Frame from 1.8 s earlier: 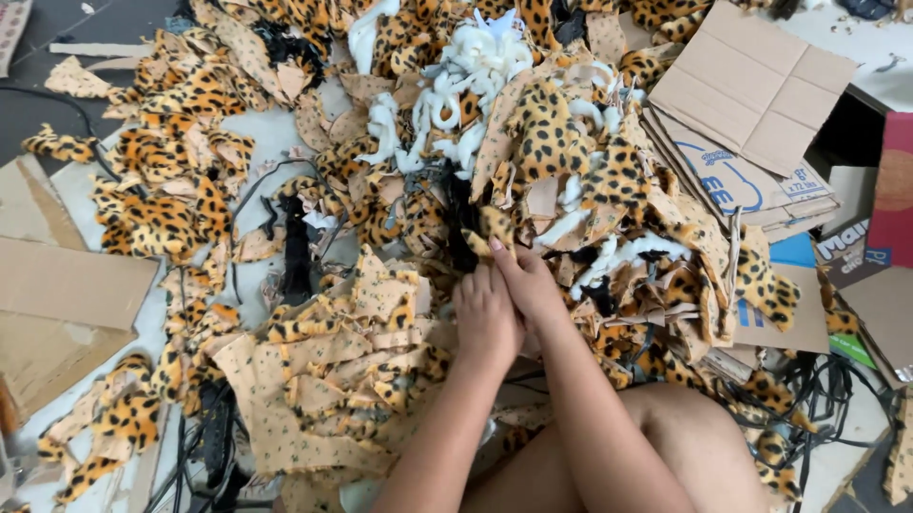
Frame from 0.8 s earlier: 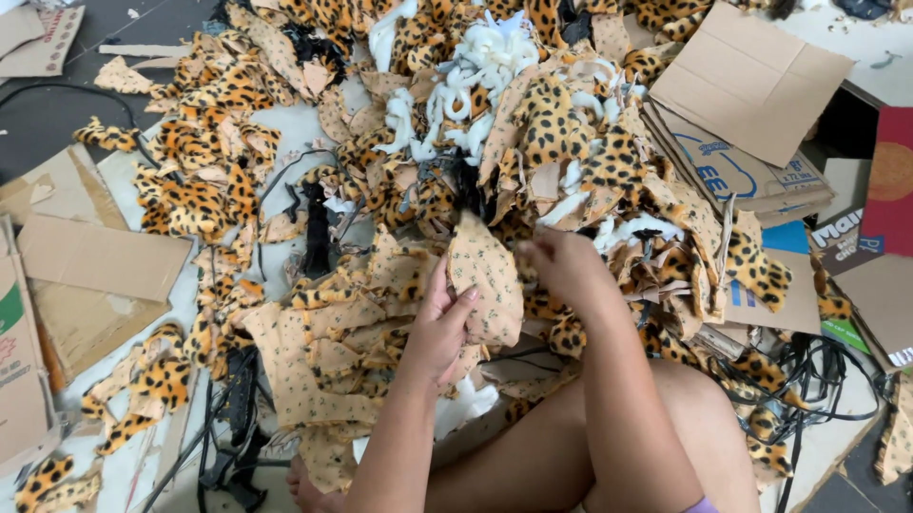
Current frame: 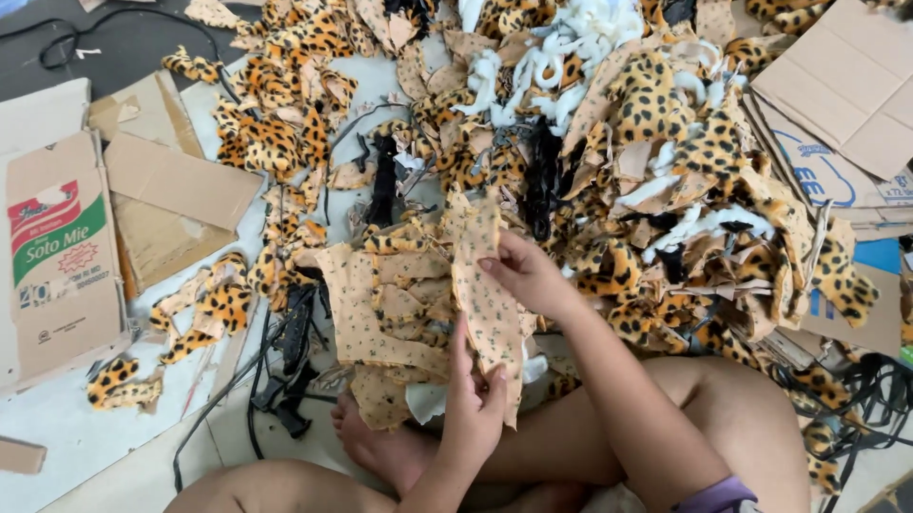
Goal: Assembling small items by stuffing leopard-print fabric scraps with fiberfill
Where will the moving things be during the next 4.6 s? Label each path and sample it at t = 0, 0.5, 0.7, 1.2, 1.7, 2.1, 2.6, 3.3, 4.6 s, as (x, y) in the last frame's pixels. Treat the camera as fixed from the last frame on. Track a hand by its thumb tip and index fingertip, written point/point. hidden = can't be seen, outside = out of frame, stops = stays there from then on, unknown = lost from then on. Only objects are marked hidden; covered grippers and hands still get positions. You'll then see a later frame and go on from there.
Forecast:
long leopard-print fabric scrap: (488, 302) (482, 283) (482, 293) (475, 229) stops
left hand: (503, 369)/(464, 313) (503, 370)/(486, 321) (439, 320)/(437, 288) (423, 264)/(416, 244) (424, 234)/(413, 219) (426, 234)/(413, 223) (429, 221)/(399, 193) (456, 280)/(447, 241) (450, 280)/(443, 241)
right hand: (486, 268)/(476, 260) (479, 256)/(474, 213) (486, 252)/(485, 241) (454, 281)/(457, 260) (456, 280)/(457, 257) (438, 292)/(447, 250) (444, 285)/(452, 242) (455, 284)/(452, 240) (445, 290)/(448, 243)

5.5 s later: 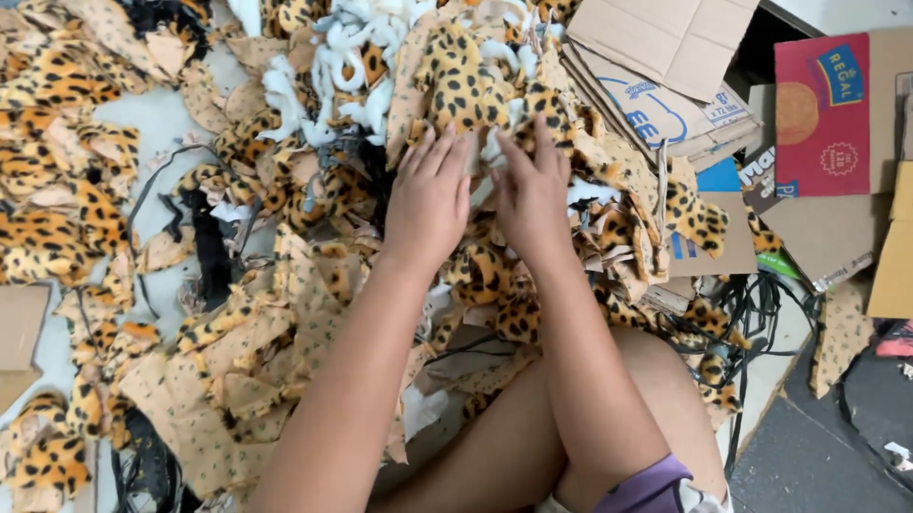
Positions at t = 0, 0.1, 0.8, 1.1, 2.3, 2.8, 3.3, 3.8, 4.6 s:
wide leopard-print fabric scrap: (464, 86) (464, 86) (441, 117) (319, 306) (226, 475) (206, 461) stops
left hand: (470, 175)/(469, 139) (475, 159)/(487, 103) (398, 105)/(396, 89) (266, 303)/(268, 273) (277, 456)/(265, 445) (279, 452)/(248, 421) (298, 431)/(262, 387) (286, 417)/(251, 374) (273, 392)/(234, 352)
right hand: (499, 173)/(498, 137) (495, 174)/(493, 144) (503, 153)/(504, 140) (384, 280)/(371, 253) (309, 420)/(303, 423) (301, 426)/(285, 390) (284, 404)/(274, 334) (280, 406)/(269, 328) (287, 399)/(284, 380)

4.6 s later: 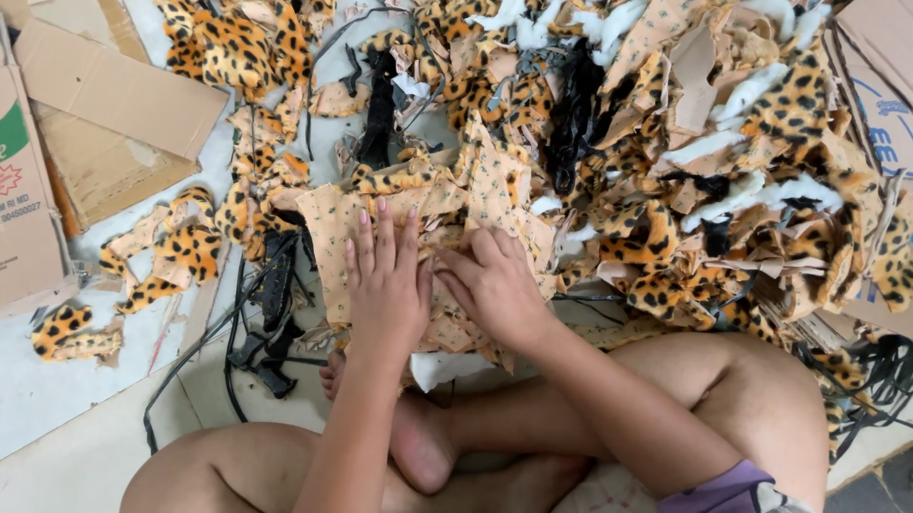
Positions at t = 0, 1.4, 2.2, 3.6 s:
left hand: (432, 261)/(414, 210) (422, 253)/(414, 205) (424, 241)/(411, 194) (637, 60)/(629, 69)
right hand: (441, 272)/(442, 254) (449, 338)/(419, 252) (442, 260)/(447, 200) (705, 134)/(711, 118)

